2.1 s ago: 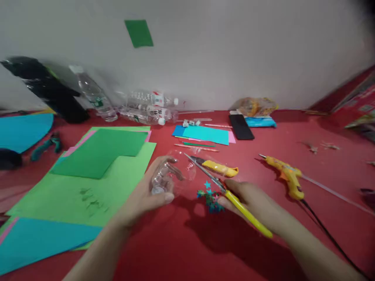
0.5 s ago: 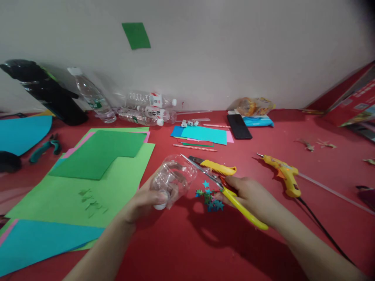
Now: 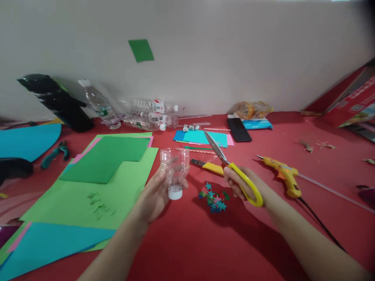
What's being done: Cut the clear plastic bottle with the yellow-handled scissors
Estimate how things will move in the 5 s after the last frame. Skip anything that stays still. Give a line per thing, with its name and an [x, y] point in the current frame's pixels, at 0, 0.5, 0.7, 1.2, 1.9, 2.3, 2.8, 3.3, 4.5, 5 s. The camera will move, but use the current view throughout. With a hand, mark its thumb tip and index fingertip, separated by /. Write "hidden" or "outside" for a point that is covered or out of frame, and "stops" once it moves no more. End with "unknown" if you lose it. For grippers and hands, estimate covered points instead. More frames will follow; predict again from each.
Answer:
clear plastic bottle top with white cap: [175, 170] [166, 167] [169, 166] [165, 164] [172, 170] [168, 167] [173, 168] [172, 169] [173, 168] [176, 170]
yellow-handled scissors: [230, 166] [225, 165] [220, 172] [215, 177] [225, 178] [223, 187] [222, 185] stops
left hand: [168, 169]/[178, 158] [165, 170]/[173, 165] [163, 170]/[174, 162] [160, 170]/[164, 152] [166, 167]/[175, 164] [182, 179]/[161, 154] [183, 181]/[168, 161] [181, 180]/[164, 158] [182, 179]/[165, 160] [184, 182]/[170, 161]
right hand: [222, 166]/[227, 181] [213, 171]/[228, 178] [210, 176]/[224, 185] [207, 185]/[218, 196] [215, 184]/[229, 191] [212, 193]/[220, 182] [212, 190]/[224, 184] [211, 190]/[226, 185] [216, 186]/[227, 185] [216, 186]/[228, 184]

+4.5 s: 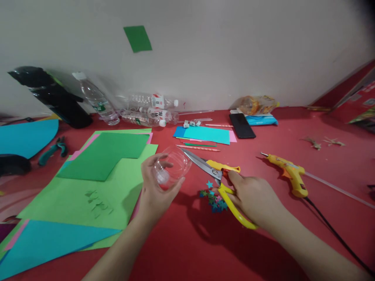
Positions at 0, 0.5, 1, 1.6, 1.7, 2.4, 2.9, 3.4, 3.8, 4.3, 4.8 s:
clear plastic bottle top with white cap: [172, 166] [175, 168] [174, 168] [174, 170] [174, 171] [173, 175] [169, 179] [172, 183] [171, 183] [172, 179] [171, 172]
yellow-handled scissors: [221, 184] [222, 184] [222, 181] [223, 181] [223, 181] [224, 182] [224, 184] [223, 185] [223, 185] [224, 179] [223, 176]
left hand: [182, 178]/[163, 158] [183, 181]/[169, 159] [183, 182]/[169, 160] [184, 187]/[172, 162] [183, 187]/[172, 162] [176, 199]/[174, 164] [167, 205]/[172, 166] [169, 198]/[176, 169] [167, 197]/[177, 168] [161, 187]/[177, 170] [165, 169]/[175, 169]

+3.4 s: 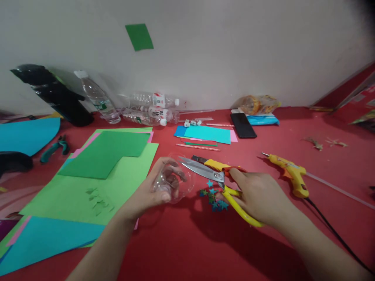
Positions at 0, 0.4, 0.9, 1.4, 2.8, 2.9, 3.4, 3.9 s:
clear plastic bottle top with white cap: [172, 182] [171, 181] [173, 178] [171, 171] [172, 164] stops
yellow-handled scissors: [224, 184] [223, 184] [225, 179] [223, 176] [223, 182] stops
left hand: [169, 196]/[177, 168] [168, 195]/[177, 167] [161, 186]/[177, 169] [165, 167]/[176, 168] [181, 177]/[164, 153] [182, 176]/[165, 154] stops
right hand: [218, 188]/[233, 185] [219, 186]/[232, 183] [218, 180]/[230, 181] [219, 177]/[230, 179] [215, 188]/[228, 184] [216, 186]/[228, 183] stops

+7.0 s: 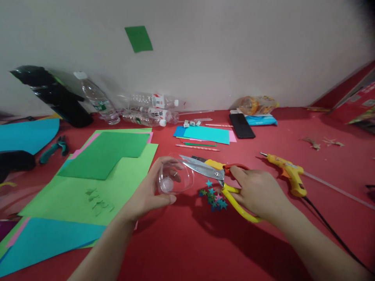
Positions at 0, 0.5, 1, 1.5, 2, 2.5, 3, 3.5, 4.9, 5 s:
clear plastic bottle top with white cap: [176, 176] [172, 179] [173, 186] [173, 186] [175, 194] [174, 195] [173, 192] [173, 181] [170, 188] [169, 188]
yellow-handled scissors: [224, 182] [225, 183] [225, 186] [224, 186] [223, 188] [224, 189] [223, 186] [225, 183] [221, 189] [220, 189]
left hand: [178, 197]/[177, 163] [169, 203]/[174, 164] [169, 211]/[180, 170] [167, 210]/[178, 170] [169, 221]/[184, 180] [167, 226]/[186, 179] [160, 217]/[181, 176] [158, 187]/[181, 162] [155, 185]/[187, 177] [153, 185]/[187, 178]
right hand: [221, 182]/[231, 176] [228, 182]/[234, 181] [219, 186]/[232, 182] [226, 183]/[233, 183] [219, 190]/[232, 184] [222, 192]/[235, 188] [223, 189]/[233, 186] [220, 187]/[234, 184] [214, 191]/[227, 188] [213, 191]/[228, 188]

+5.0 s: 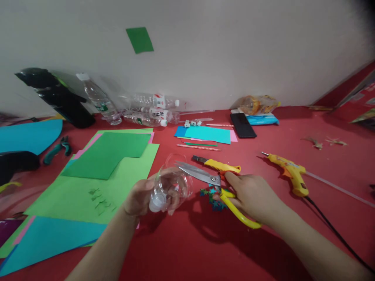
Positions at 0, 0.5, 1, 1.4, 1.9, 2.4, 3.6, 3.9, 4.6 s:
clear plastic bottle top with white cap: [171, 187] [165, 184] [173, 168] [174, 171] [173, 171] [174, 174] [169, 179] [168, 177] [173, 175]
yellow-handled scissors: [221, 189] [221, 191] [220, 187] [220, 186] [221, 184] [223, 183] stops
left hand: [155, 185]/[188, 178] [151, 172]/[178, 165] [183, 176]/[168, 154] [183, 179]/[170, 155] [183, 180]/[170, 155] [186, 185]/[174, 158] [175, 202]/[178, 165] [170, 193]/[171, 160] [180, 189]/[178, 160]
right hand: [214, 190]/[229, 187] [213, 190]/[228, 194] [213, 189]/[229, 191] [214, 189]/[229, 189] [216, 187]/[230, 187] [218, 186]/[232, 185] [221, 184]/[235, 184] [226, 183]/[236, 182] [221, 183]/[234, 183]

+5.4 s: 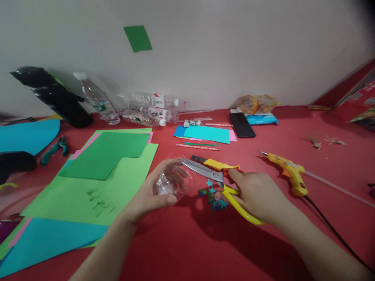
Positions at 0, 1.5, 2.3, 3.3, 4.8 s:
clear plastic bottle top with white cap: [172, 180] [170, 174] [166, 172] [170, 181] [169, 190]
left hand: [176, 199]/[181, 163] [179, 191]/[175, 163] [172, 193]/[170, 162] [167, 197]/[176, 162] [154, 201]/[176, 169]
right hand: [219, 186]/[233, 184] [218, 185]/[230, 185] [217, 185]/[233, 184] [218, 185]/[233, 184] [213, 193]/[228, 189]

